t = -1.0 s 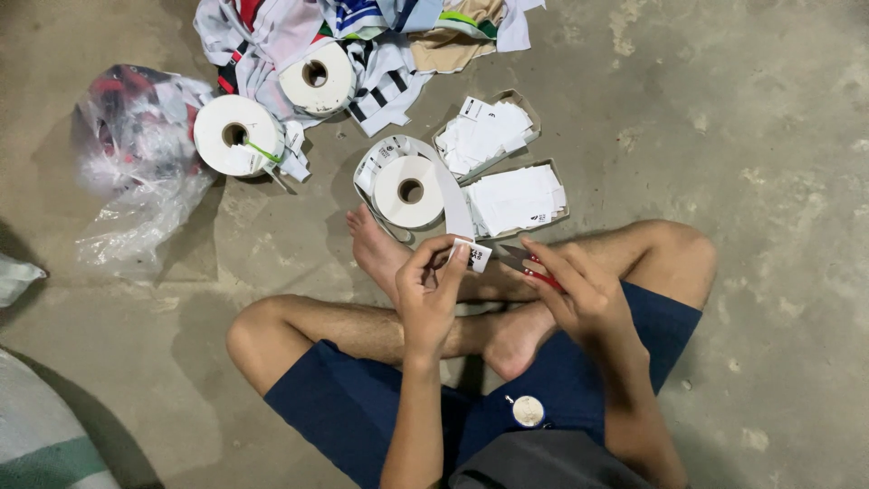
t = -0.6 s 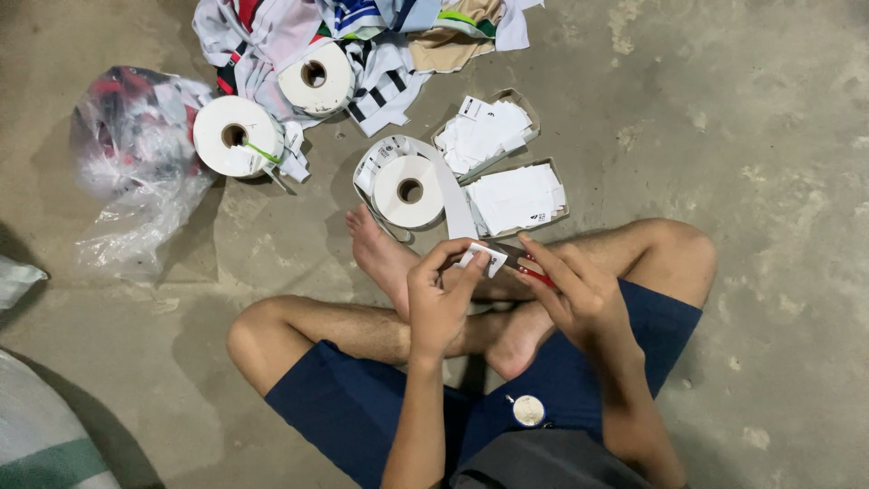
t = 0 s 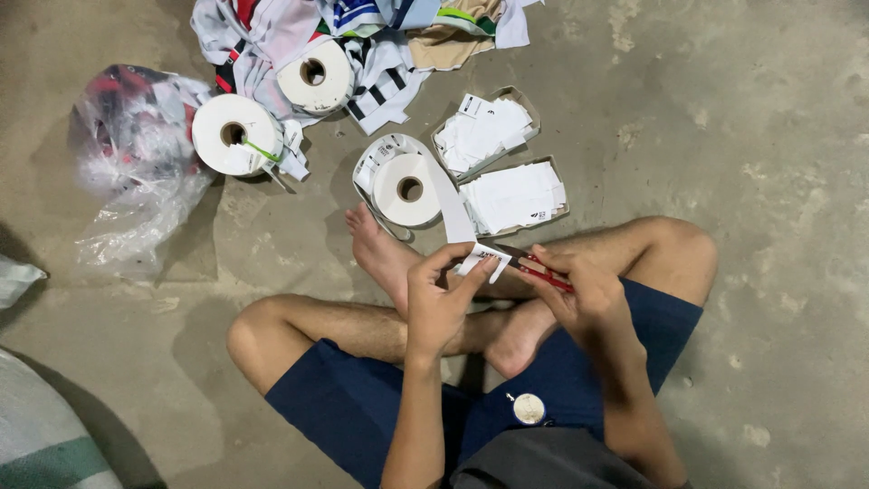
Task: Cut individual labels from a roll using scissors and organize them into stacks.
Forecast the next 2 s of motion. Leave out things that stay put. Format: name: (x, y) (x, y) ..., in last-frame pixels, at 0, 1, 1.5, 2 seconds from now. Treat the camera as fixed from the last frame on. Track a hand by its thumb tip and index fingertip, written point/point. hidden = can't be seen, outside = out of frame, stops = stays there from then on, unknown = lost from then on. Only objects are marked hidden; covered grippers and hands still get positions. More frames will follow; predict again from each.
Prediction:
red-handled thread snips: (535, 269) (537, 272) (537, 278) (576, 253)
left hand: (492, 263)/(483, 249) (495, 270)/(488, 253) (503, 276)/(496, 260) (499, 270)/(496, 256)
right hand: (523, 278)/(539, 254) (527, 281)/(544, 263) (526, 286)/(542, 270) (557, 254)/(572, 235)

